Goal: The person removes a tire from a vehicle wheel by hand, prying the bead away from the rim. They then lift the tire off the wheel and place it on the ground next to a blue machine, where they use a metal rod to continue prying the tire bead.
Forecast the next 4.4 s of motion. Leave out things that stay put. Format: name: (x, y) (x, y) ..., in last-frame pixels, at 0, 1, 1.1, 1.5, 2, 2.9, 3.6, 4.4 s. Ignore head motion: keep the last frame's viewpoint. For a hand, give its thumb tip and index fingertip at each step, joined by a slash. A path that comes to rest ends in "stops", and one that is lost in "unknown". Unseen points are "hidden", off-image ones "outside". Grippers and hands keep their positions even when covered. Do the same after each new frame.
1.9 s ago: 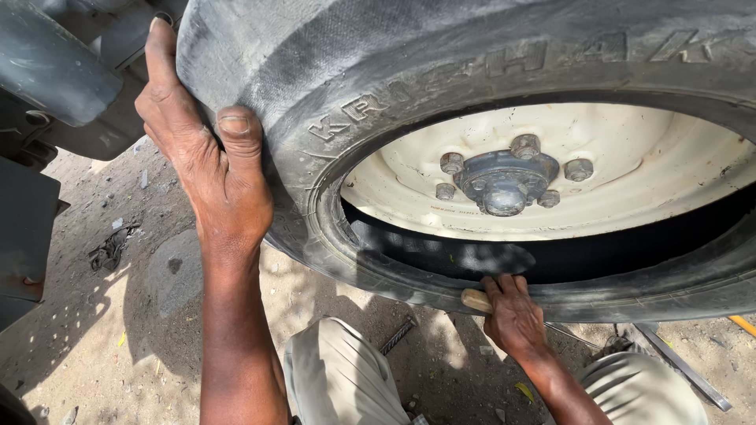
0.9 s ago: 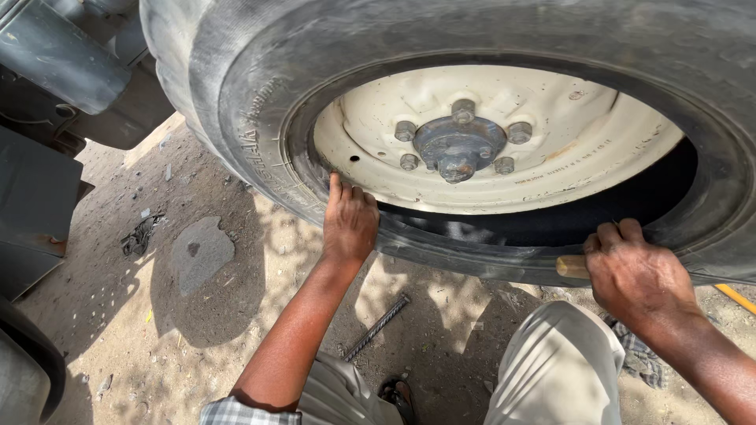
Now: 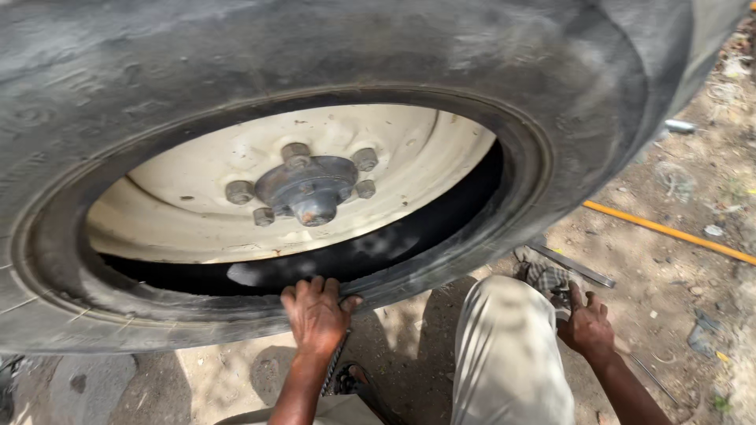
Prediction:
large grey tractor tire: (307, 59) (290, 71) (287, 75) (311, 124) (305, 134) (303, 140) (311, 128) (311, 120)
cream wheel rim with grey hub: (307, 189) (349, 178) (349, 173) (367, 185) (367, 185) (367, 185) (367, 185) (385, 163)
grey checked rag: (547, 281) (506, 238) (432, 217) (377, 252) (393, 251) hidden (395, 252) hidden
left hand: (360, 300)/(336, 291) (384, 308)/(355, 279) (384, 307)/(355, 282) (376, 306)/(358, 285) (377, 313)/(351, 287) (365, 308)/(352, 273) (388, 316)/(360, 279) (417, 311)/(398, 269)
right hand: (565, 318)/(579, 275) (559, 249)/(547, 208) (478, 245)/(462, 218) (396, 260)/(382, 231) (410, 253)/(411, 246) (311, 271)/(310, 271) (412, 255)/(405, 253) (351, 262)/(353, 267)

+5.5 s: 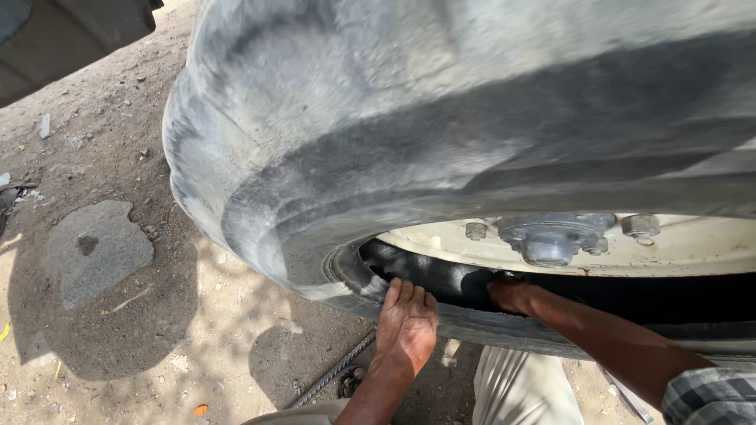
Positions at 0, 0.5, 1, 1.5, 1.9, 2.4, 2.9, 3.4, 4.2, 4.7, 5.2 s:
large grey tractor tire: (496, 142) (498, 159) (496, 151) (497, 153) (492, 146) (496, 145) (492, 153) (497, 148) (485, 142) (485, 135) (475, 169)
cream wheel rim with grey hub: (550, 241) (559, 243) (559, 243) (559, 243) (559, 243) (559, 243) (559, 243) (559, 243) (553, 246) (560, 235) (562, 260)
grey checked rag: (484, 284) (376, 265) (419, 269) (416, 272) (435, 276) (459, 281) (427, 273) (440, 276) (454, 278) (470, 280) (488, 282)
left hand: (426, 307)/(423, 299) (423, 310)/(419, 302) (421, 315)/(419, 304) (424, 314)/(422, 301) (422, 315)/(423, 295) (419, 315)/(423, 297) (418, 318)/(421, 303) (421, 317)/(424, 295) (428, 315)/(432, 302) (399, 297)/(403, 262) (411, 321)/(417, 301)
right hand: (485, 286)/(489, 292) (378, 250)/(376, 254) (457, 278)/(459, 276) (422, 287)/(423, 283) (375, 252)/(375, 257) (466, 278)/(475, 285) (447, 290)/(451, 285) (439, 279)/(434, 278) (465, 294)/(470, 294) (542, 307)/(547, 306) (486, 308)/(488, 306)

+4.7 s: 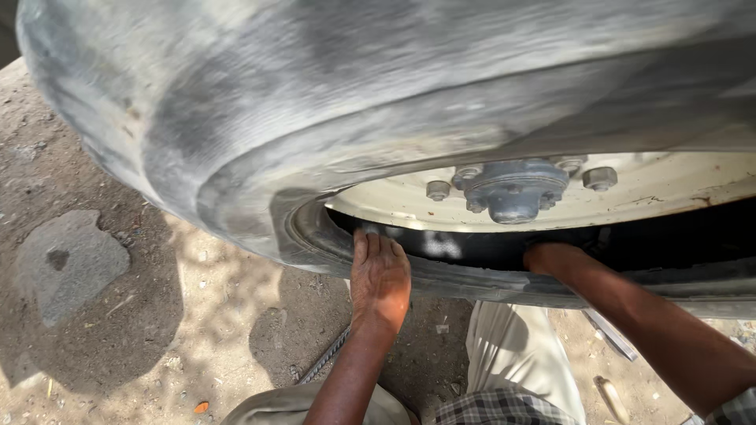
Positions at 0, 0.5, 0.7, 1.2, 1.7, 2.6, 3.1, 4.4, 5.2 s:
large grey tractor tire: (449, 100) (444, 137) (455, 141) (458, 126) (463, 118) (465, 99) (457, 94) (470, 71) (457, 102)
cream wheel rim with grey hub: (514, 191) (518, 217) (504, 209) (504, 209) (504, 209) (504, 209) (504, 209) (521, 186) (543, 185)
grey checked rag: (458, 250) (475, 250) (388, 250) (399, 251) (398, 247) (466, 253) hidden (512, 254) (388, 235)
left hand: (382, 276)/(383, 241) (398, 298)/(401, 277) (403, 298)/(404, 280) (407, 295)/(407, 273) (407, 292)/(407, 277) (412, 283)/(411, 269) (420, 285)/(418, 275) (415, 280)/(414, 280) (422, 291)/(426, 277)
right hand: (530, 267)/(534, 265) (475, 276)/(477, 273) (406, 265)/(407, 262) (415, 266)/(410, 262) (411, 259)/(406, 255) (487, 262)/(487, 263) (393, 236)/(393, 235) (523, 264)/(526, 264) (365, 243)/(364, 245)

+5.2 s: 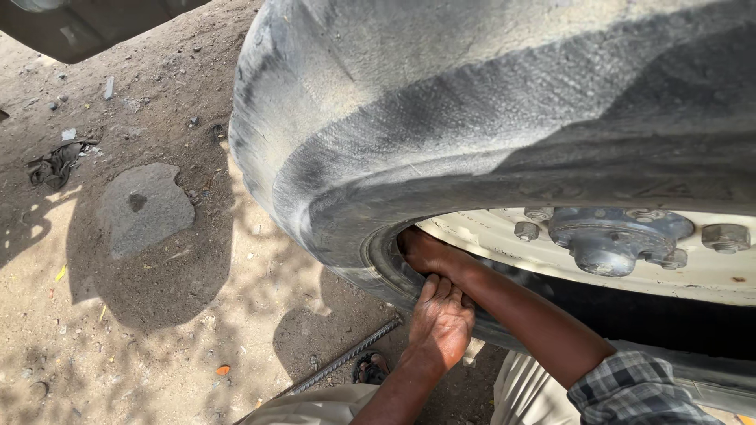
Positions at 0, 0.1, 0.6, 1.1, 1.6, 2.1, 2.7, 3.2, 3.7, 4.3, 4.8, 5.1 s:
large grey tractor tire: (532, 136) (529, 131) (553, 132) (555, 140) (535, 141) (545, 148) (540, 128) (536, 147) (543, 137) (543, 139) (536, 145) (547, 133)
cream wheel rim with grey hub: (607, 242) (607, 242) (599, 244) (570, 253) (587, 248) (582, 252) (594, 239) (606, 244) (606, 244) (606, 244) (598, 251) (602, 246)
grey checked rag: (424, 249) (409, 243) (479, 280) (470, 279) (461, 277) (514, 300) hidden hidden (515, 290) (493, 286) (477, 283) (544, 302)
left hand: (452, 312)/(459, 300) (453, 312)/(458, 303) (454, 312)/(459, 302) (452, 321)/(466, 303) (455, 311)/(457, 297) (457, 298)/(461, 286) (439, 311)/(443, 308) (445, 311)/(443, 297) (440, 304)/(441, 294) (445, 305)/(444, 296) (448, 303)/(453, 298) (456, 289)/(455, 276)
right hand: (401, 252)/(399, 253) (422, 259)/(418, 262) (478, 295)/(477, 288) (369, 241)/(366, 241) (475, 290)/(470, 285) (524, 309)/(520, 305) (561, 323)/(561, 321) (407, 260)/(405, 258) (515, 301)/(518, 299) (427, 257)/(425, 259) (489, 295)/(491, 297) (556, 314)/(559, 314)

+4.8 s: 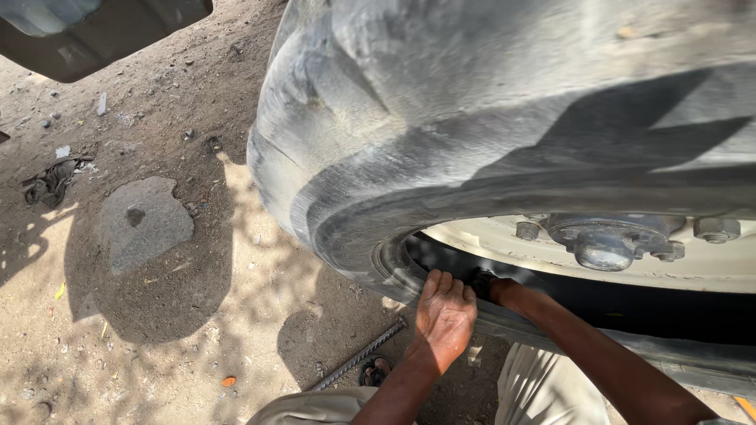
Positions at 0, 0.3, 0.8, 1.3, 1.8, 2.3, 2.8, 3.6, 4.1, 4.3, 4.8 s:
large grey tractor tire: (537, 142) (549, 129) (552, 115) (548, 142) (544, 111) (538, 108) (507, 109) (465, 121) (510, 104) (534, 107) (544, 110)
cream wheel rim with grey hub: (607, 242) (613, 236) (601, 224) (622, 217) (622, 217) (622, 217) (622, 217) (622, 217) (622, 217) (622, 217) (637, 220)
grey checked rag: (483, 282) (550, 299) (479, 275) (413, 253) (508, 272) hidden hidden hidden (452, 235) (495, 265) (547, 279)
left hand: (457, 302)/(462, 297) (465, 288)/(463, 275) (469, 307)/(467, 296) (458, 308)/(457, 291) (463, 298)/(461, 287) (470, 293)/(471, 284) (475, 280)/(474, 276) (454, 253)/(466, 245) (474, 278)/(474, 274) (466, 289)/(465, 283) (477, 299)/(485, 274)
right hand: (496, 294)/(498, 296) (563, 310)/(567, 310) (571, 311)/(577, 310) (409, 252)/(403, 246) (499, 281)/(498, 279) (415, 222)/(410, 222) (438, 240)/(433, 238) (421, 204)/(417, 199) (454, 247)/(444, 241) (498, 280)/(499, 262) (543, 306)/(544, 295)

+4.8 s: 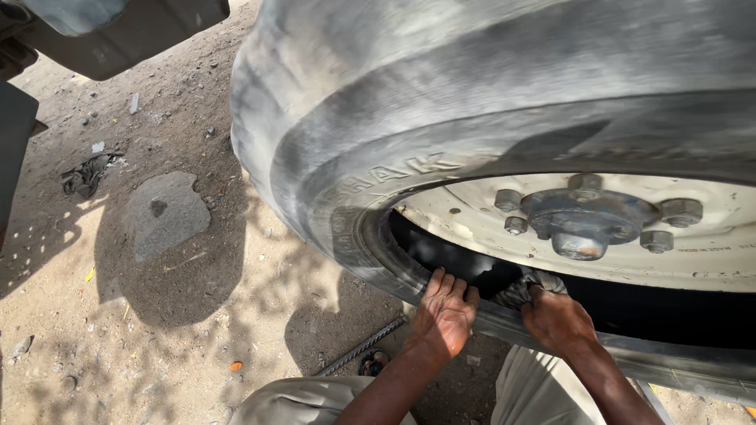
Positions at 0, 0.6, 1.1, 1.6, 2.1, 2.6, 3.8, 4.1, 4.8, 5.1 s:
large grey tractor tire: (532, 118) (525, 139) (515, 150) (510, 154) (454, 138) (436, 136) (419, 147) (414, 149) (421, 152) (425, 154)
cream wheel rim with grey hub: (581, 224) (541, 232) (559, 247) (532, 204) stops
grey checked rag: (532, 287) (620, 306) (544, 280) (544, 280) (544, 280) (544, 280) hidden hidden hidden hidden
left hand: (460, 305)/(469, 280) (427, 301)/(431, 298) (425, 303)/(434, 297) (435, 308)/(436, 301) (445, 309)/(447, 302) (453, 291)/(451, 292) (457, 291)/(462, 297) (454, 300)/(463, 299) (466, 293)/(477, 288) (470, 287)/(477, 282)
right hand: (535, 316)/(538, 305) (595, 331)/(596, 339) (459, 289)/(466, 296) (450, 289)/(453, 294) (479, 267)/(477, 264) (484, 263)/(480, 256) (458, 242)/(468, 246) (462, 240)/(472, 243) stops

